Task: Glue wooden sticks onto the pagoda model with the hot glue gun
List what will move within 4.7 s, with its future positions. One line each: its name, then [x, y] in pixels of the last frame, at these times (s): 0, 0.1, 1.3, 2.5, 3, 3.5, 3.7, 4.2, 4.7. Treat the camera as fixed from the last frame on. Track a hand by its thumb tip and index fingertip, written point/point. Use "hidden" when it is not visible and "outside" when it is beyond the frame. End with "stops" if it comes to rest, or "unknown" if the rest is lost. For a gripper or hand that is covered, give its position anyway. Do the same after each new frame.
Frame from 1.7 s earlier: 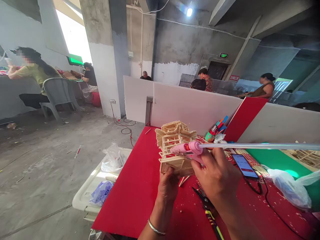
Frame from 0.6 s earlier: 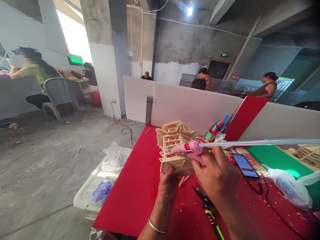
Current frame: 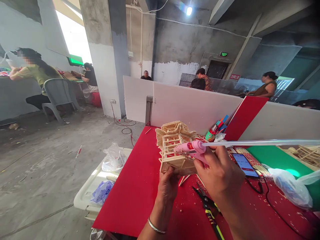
wooden stick pagoda model: [174, 147] [174, 147] [183, 149] [183, 144] [185, 145] [186, 145] [186, 145] [185, 145] [188, 149]
pink hot glue gun: [194, 148] [194, 148] [230, 144] [224, 157] [226, 160] [226, 162] [227, 163] [226, 163] [232, 158]
left hand: [174, 167]/[171, 160] [174, 167]/[171, 161] [186, 160]/[179, 156] [187, 159]/[177, 158] [189, 160]/[180, 158] unknown
right hand: [201, 152]/[199, 146] [202, 152]/[200, 146] [235, 151]/[237, 146] [232, 161]/[230, 152] [233, 163]/[230, 154] [234, 163]/[231, 156] [236, 165]/[233, 157] [235, 164]/[233, 157] [241, 164]/[240, 159]

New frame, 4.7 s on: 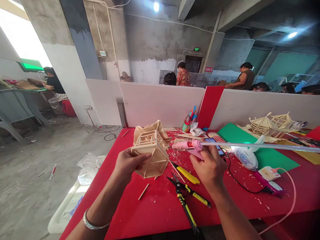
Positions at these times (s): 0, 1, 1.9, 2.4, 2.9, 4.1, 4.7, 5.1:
wooden stick pagoda model: [151, 147] [155, 148] [146, 150] [144, 152] [143, 153] [143, 153] [146, 150] [145, 148]
pink hot glue gun: [190, 146] [179, 139] [149, 136] [142, 137] [137, 138] [139, 139] [146, 140] [149, 142]
left hand: [151, 154]/[142, 156] [144, 158]/[145, 159] [138, 167]/[146, 156] [136, 168]/[145, 156] [136, 167]/[144, 154] [136, 169]/[144, 160] [141, 167]/[145, 161] [145, 165]/[147, 160]
right hand: [196, 150]/[195, 146] [181, 145]/[180, 138] [156, 142]/[155, 136] [151, 143]/[147, 135] [146, 144]/[141, 137] [147, 146]/[143, 139] [154, 146]/[150, 138] [157, 147]/[153, 140]

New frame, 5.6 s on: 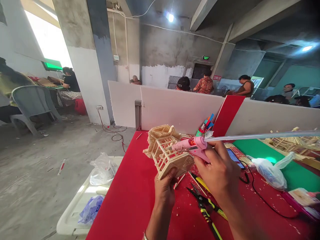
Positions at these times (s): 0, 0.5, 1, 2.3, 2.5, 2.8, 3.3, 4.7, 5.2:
wooden stick pagoda model: [166, 150] [165, 148] [171, 148] [170, 141] [170, 141] [171, 142] stops
pink hot glue gun: [194, 145] [208, 147] [215, 151] [206, 151] [206, 151] [206, 151] [211, 151] [224, 154] [224, 154]
left hand: [176, 169]/[172, 165] [178, 168]/[172, 166] [182, 168]/[176, 165] [172, 163]/[167, 171] [171, 163]/[167, 172] [170, 163]/[167, 172] [167, 166]/[167, 177] [172, 171]/[174, 177] [171, 172]/[174, 177]
right hand: [201, 151]/[198, 144] [215, 153]/[212, 147] [222, 156]/[220, 152] [216, 157]/[212, 151] [218, 157]/[212, 150] [217, 157]/[211, 149] [221, 159]/[215, 148] [228, 162]/[226, 156] [227, 161]/[226, 153]

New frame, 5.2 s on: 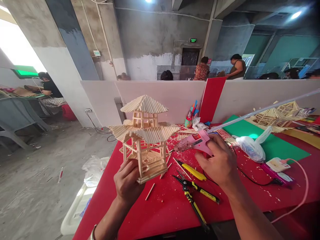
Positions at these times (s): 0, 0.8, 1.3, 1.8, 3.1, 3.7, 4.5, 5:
wooden stick pagoda model: [145, 139] [145, 140] [143, 141] [141, 143] [141, 144] [141, 144] [148, 147] [152, 148]
left hand: [145, 167]/[147, 172] [147, 168]/[148, 170] [147, 170]/[149, 172] [146, 172]/[148, 174] [145, 174]/[148, 175] [146, 170]/[144, 171] [147, 164]/[141, 161] [150, 163]/[145, 161]
right hand: [199, 148]/[198, 140] [194, 150]/[193, 139] [192, 148]/[193, 144] [196, 149]/[197, 144] [196, 147]/[195, 142] [191, 146]/[195, 137] [189, 144]/[194, 136] [195, 144]/[198, 135]

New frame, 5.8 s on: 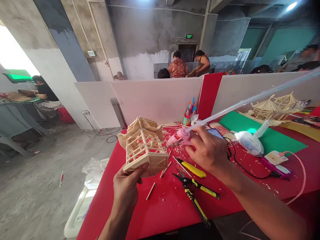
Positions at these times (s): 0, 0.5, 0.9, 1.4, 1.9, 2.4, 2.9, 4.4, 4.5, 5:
pink hot glue gun: [182, 136] [172, 133] [171, 134] [170, 135] [171, 136] [174, 133] stops
left hand: [148, 166]/[141, 165] [146, 166]/[139, 166] [146, 166]/[139, 168] [147, 165]/[139, 167] [146, 164]/[139, 166] [144, 165]/[138, 164] [142, 166]/[137, 163] [140, 168]/[135, 164] stops
right hand: [193, 140]/[185, 134] [188, 135]/[180, 131] [187, 133]/[180, 131] [187, 133]/[178, 131] [187, 133]/[180, 133] [191, 135]/[181, 130] [187, 135]/[179, 127] [187, 138]/[180, 129] stops

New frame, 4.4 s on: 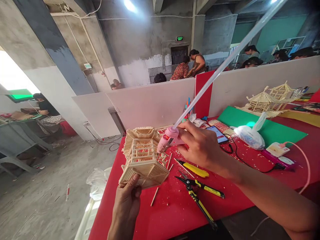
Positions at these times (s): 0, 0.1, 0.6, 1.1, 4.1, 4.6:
pink hot glue gun: [170, 137] [170, 137] [170, 136] [171, 137] [133, 150] [135, 151]
right hand: [184, 140]/[175, 132] [183, 140]/[175, 132] [183, 140]/[173, 132] [183, 141]/[173, 131] [149, 156]/[138, 149] [149, 157]/[139, 148]

